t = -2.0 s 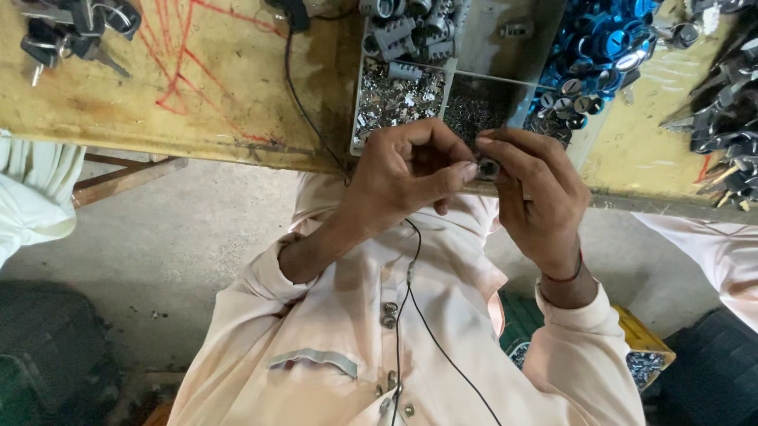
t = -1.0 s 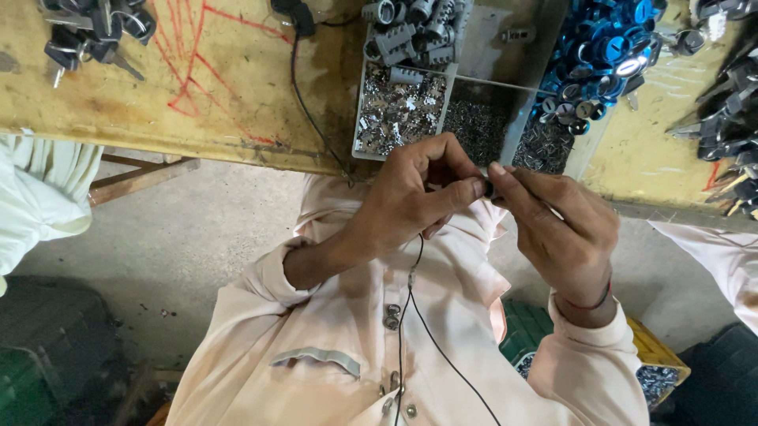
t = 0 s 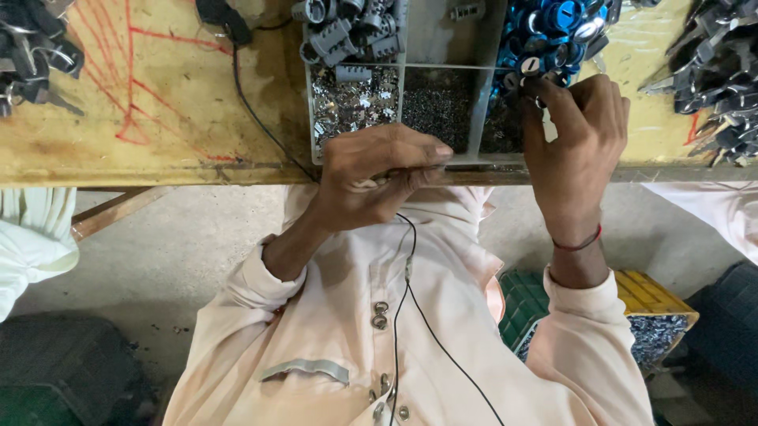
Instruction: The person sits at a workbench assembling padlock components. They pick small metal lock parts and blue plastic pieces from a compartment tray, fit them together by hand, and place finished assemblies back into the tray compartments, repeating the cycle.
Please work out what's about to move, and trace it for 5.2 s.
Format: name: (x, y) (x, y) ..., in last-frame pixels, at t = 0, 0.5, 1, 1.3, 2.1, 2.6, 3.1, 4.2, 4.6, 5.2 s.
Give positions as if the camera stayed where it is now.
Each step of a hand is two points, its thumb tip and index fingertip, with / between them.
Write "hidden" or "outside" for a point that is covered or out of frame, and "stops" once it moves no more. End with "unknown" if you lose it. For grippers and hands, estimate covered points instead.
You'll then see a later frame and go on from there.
grey lock cylinder: (441, 164) (433, 161) (452, 165) (455, 170) (445, 165) (439, 162) (435, 148) hidden hidden hidden
blue lock cap: hidden hidden (550, 136) (499, 171) (472, 165) (452, 161) (447, 147) (462, 171) hidden hidden
pair of black-headed keys on a ring: outside outside outside outside outside outside (620, 43) (504, 182) (485, 200) (575, 168)
left hand: (441, 171)/(438, 158) (435, 172)/(431, 158) (431, 198)/(450, 177) (439, 199)/(447, 187) (441, 222)/(462, 206) (436, 175)/(445, 148) (432, 163)/(440, 135) (437, 183)/(460, 156) (449, 208)/(469, 185) (457, 197)/(463, 135)
right hand: (539, 115)/(542, 99) (532, 110)/(538, 98) (546, 132)/(543, 131) (506, 174)/(497, 161) (470, 208)/(486, 171) (625, 49)/(655, 7) (607, 67)/(616, 53) (494, 169)/(503, 143) (499, 203)/(474, 160) (564, 160)/(601, 113)

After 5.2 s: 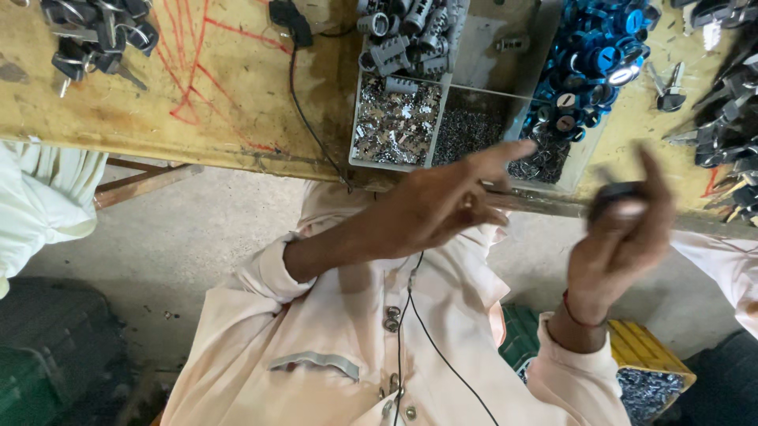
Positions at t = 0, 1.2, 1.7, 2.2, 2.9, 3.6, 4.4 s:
pair of black-headed keys on a ring: (618, 199) (590, 166) stops
left hand: (500, 210)/(516, 152) (389, 154)/(385, 143) (454, 186)/(462, 170) (461, 180)/(468, 167) (465, 196)/(475, 164) (462, 175)/(466, 167) (467, 184)/(469, 172)
right hand: (605, 192)/(649, 150) (470, 154)/(471, 146) (489, 177)/(496, 170) (480, 178)/(489, 172) (488, 180)/(501, 173) (530, 172)/(541, 169) (560, 152)/(569, 158)

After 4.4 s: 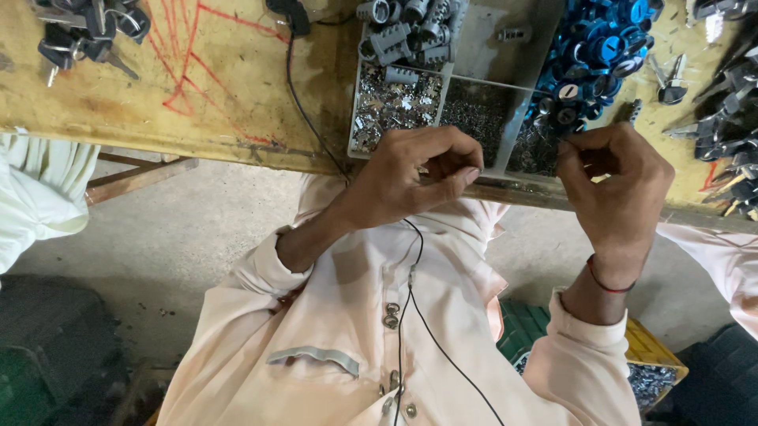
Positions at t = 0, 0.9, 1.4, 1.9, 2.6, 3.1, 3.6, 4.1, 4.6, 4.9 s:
grey lock cylinder: (513, 34) (513, 34) (513, 34) (513, 34) (504, 127) (497, 191) (483, 190) (486, 173) (482, 173) (485, 179)
tiny metal lock plate: (480, 172) (485, 200) (481, 207) (465, 218) (451, 188) (455, 194) (474, 189) hidden hidden hidden
left hand: (473, 174)/(475, 162) (474, 202)/(479, 188) (470, 208)/(475, 194) (457, 225)/(463, 213) (439, 191)/(446, 186) (447, 196)/(453, 195) (469, 194)/(461, 186) (487, 199)/(480, 173) (479, 188)/(485, 164) (477, 190)/(483, 175)
right hand: (566, 143)/(575, 149) (491, 209)/(499, 203) (479, 213)/(494, 205) (460, 220)/(473, 215) (503, 49)/(505, 29) (478, 195)/(487, 179) (486, 182)/(496, 171) (494, 189)/(500, 168) (559, 140)/(565, 142) (577, 140)/(586, 137)

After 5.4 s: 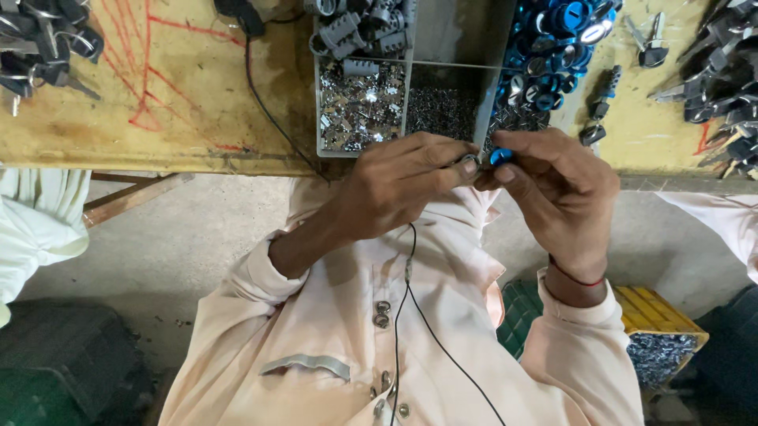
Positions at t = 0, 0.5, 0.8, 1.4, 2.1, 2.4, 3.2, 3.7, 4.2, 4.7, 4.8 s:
grey lock cylinder: (614, 78) (614, 78) (614, 78) (614, 78) (546, 142) (515, 146) hidden hidden hidden hidden hidden
blue lock cap: (609, 93) (609, 93) (609, 93) (609, 93) (560, 143) (522, 149) hidden hidden hidden hidden hidden
pair of black-headed keys on a ring: (595, 128) (595, 128) (595, 128) (595, 126) (580, 165) (524, 172) (535, 115) hidden hidden hidden hidden
grey lock cylinder: (469, 162) (469, 177) (461, 171) (443, 159) (474, 187) (461, 187) hidden hidden hidden hidden hidden
blue lock cap: (500, 156) (481, 174) (473, 170) (456, 158) (486, 188) (469, 186) hidden hidden hidden hidden hidden
left hand: (451, 194)/(468, 165) (456, 200)/(461, 193) (468, 203)/(480, 169) (453, 165)/(457, 143) (475, 196)/(486, 168) (457, 197)/(466, 164) (386, 178)/(378, 162) (357, 143)/(358, 140) (356, 137)/(361, 125) (356, 140)/(350, 118) (355, 140)/(356, 116)
right hand: (504, 172)/(504, 150) (491, 174)/(495, 165) (481, 186)/(499, 160) (601, 127)/(614, 128) (566, 179)/(612, 174) (490, 180)/(536, 182) (559, 103)/(570, 88) (444, 141)/(452, 131) (445, 125)/(452, 114) (450, 129)/(453, 119) (454, 124)/(458, 115)

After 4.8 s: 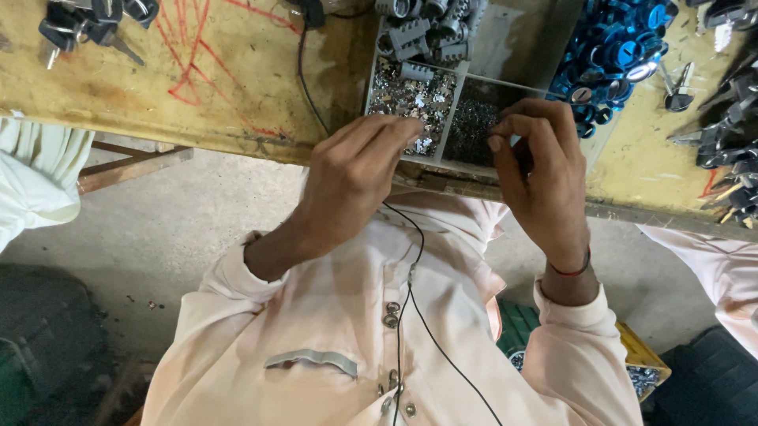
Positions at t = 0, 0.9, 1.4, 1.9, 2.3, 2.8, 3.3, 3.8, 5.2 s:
left hand: (408, 141)/(417, 118) (483, 168)/(496, 147) (478, 164)/(486, 145) (472, 156)/(483, 142) (480, 162)/(490, 146) (474, 161)/(485, 146) (489, 167)/(490, 153) (484, 176)/(488, 166) (484, 179)/(485, 169)
right hand: (498, 139)/(506, 131) (509, 161)/(490, 163) (504, 159)/(501, 149) (510, 160)/(510, 156) (502, 163)/(496, 159) (505, 152)/(505, 139) (503, 169)/(518, 152) (533, 169)/(541, 159) (570, 155)/(573, 151)

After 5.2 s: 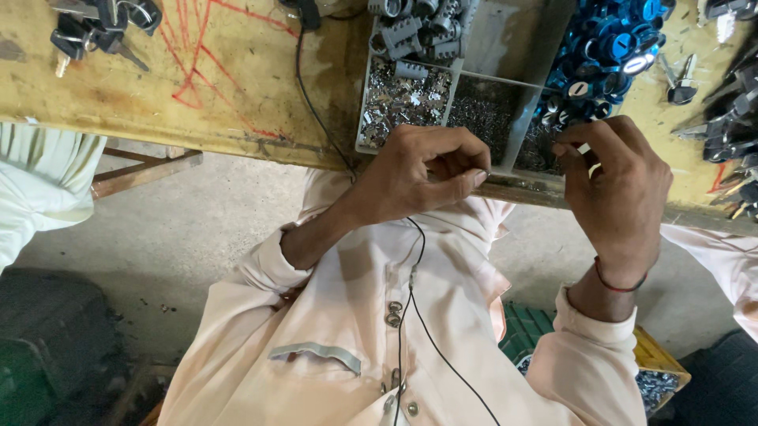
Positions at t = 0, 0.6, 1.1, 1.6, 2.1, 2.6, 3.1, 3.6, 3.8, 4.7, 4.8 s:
grey lock cylinder: hidden hidden hidden hidden hidden hidden (451, 64) (491, 178) (486, 177) (484, 184) (487, 190)
tiny metal lock plate: (488, 174) (512, 173) (503, 178) (493, 187) (485, 195) (458, 207) (460, 199) (479, 179) hidden hidden hidden
left hand: (480, 177)/(481, 167) (500, 173)/(511, 164) (488, 185)/(498, 172) (480, 187)/(492, 183) (474, 204)/(480, 192) (451, 205)/(455, 198) (450, 199)/(452, 193) (471, 184)/(464, 180) (475, 180)/(464, 177) (472, 193)/(479, 177) (478, 199)/(484, 186)
right hand: (568, 152)/(570, 148) (509, 179)/(524, 176) (509, 181)/(521, 175) (505, 186)/(502, 190) (489, 193)/(497, 196) (469, 101)/(473, 89) (465, 75)/(484, 65) (491, 175)/(501, 160) (499, 171)/(496, 162) (561, 141)/(571, 131) (549, 134)/(556, 128)

